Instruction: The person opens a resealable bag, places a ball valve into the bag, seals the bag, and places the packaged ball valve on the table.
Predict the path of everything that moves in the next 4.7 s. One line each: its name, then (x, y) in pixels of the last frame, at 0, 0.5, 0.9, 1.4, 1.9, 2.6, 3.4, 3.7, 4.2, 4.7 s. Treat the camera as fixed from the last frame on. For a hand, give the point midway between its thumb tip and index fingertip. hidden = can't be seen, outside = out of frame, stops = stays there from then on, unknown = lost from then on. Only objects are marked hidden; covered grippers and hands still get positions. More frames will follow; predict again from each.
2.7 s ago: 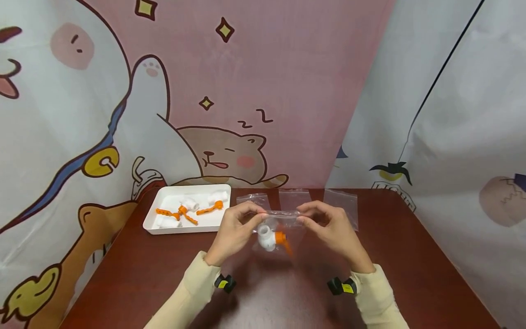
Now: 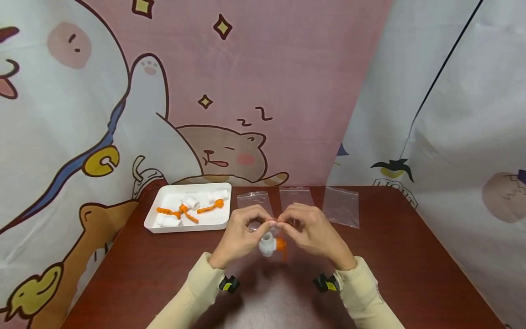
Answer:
left hand: (281, 224) (281, 225) (279, 223) (280, 226) (278, 225) (272, 224) (268, 221) (267, 220) (264, 220) (262, 220)
right hand: (282, 227) (284, 225) (284, 225) (282, 227) (283, 228) (285, 227) (291, 226) (292, 225) (297, 225) (302, 225)

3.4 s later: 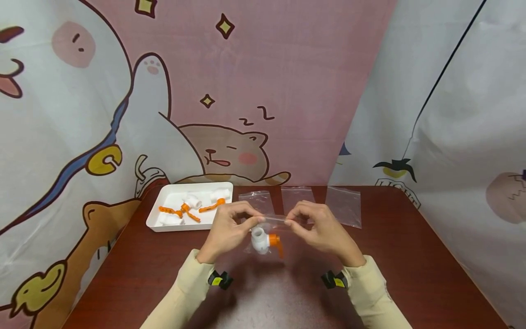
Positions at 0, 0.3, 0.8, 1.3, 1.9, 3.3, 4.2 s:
right hand: (292, 225) (294, 225) (299, 224) (304, 225) (304, 220) (283, 224) (300, 225)

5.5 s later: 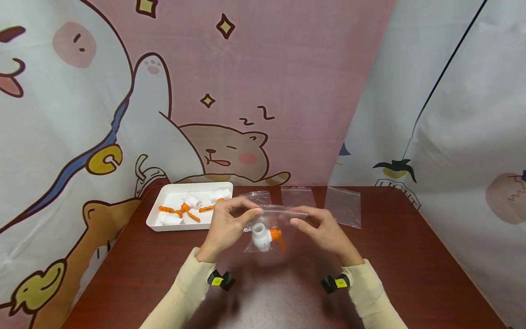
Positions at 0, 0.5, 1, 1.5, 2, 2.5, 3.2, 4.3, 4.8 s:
clear zip bag containing a white and orange ball valve: (271, 231) (274, 232) (294, 229) (332, 225) (360, 244) (376, 273) (377, 279) stops
left hand: (268, 212) (265, 212) (256, 209) (234, 213) (227, 223) stops
right hand: (293, 218) (289, 219) (311, 208) (345, 205) (372, 223) (382, 249) (383, 259) (379, 228) (353, 208)

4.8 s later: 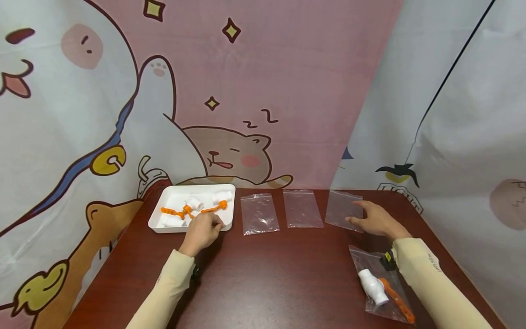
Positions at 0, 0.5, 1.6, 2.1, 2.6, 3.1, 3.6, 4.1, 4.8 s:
right hand: (355, 212) (347, 211) (347, 217) (361, 197) (362, 208) (363, 210) (361, 208) (364, 202) (363, 192)

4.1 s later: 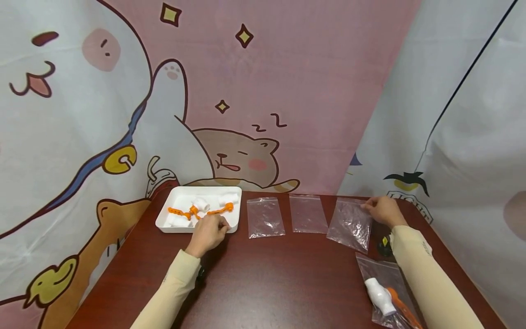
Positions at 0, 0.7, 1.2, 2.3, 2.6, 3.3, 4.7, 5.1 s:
empty clear zip bag: (350, 225) (349, 218) (345, 209) (303, 217) (291, 230) (284, 251) (276, 239) (276, 244)
left hand: (234, 229) (234, 229) (234, 229) (242, 224) (250, 217) (277, 227) (283, 239) (285, 244)
right hand: (371, 208) (371, 198) (368, 193) (325, 204) (309, 214) (291, 228) (286, 231) (280, 237)

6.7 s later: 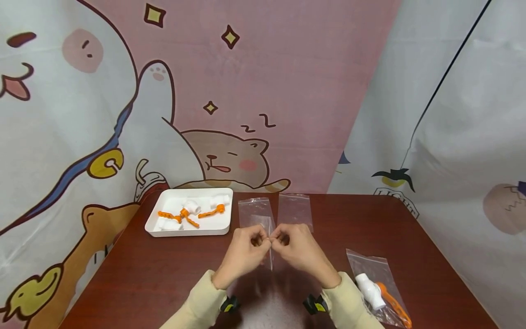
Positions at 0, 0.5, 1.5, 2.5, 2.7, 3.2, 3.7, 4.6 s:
empty clear zip bag: (270, 247) (271, 248) (277, 251) (282, 256) (285, 256) (292, 252) stops
left hand: (274, 245) (264, 241) (268, 248) (268, 246) (261, 239) (235, 211) (230, 199) (230, 203)
right hand: (278, 243) (292, 238) (296, 238) (294, 232) (294, 228) (302, 221) stops

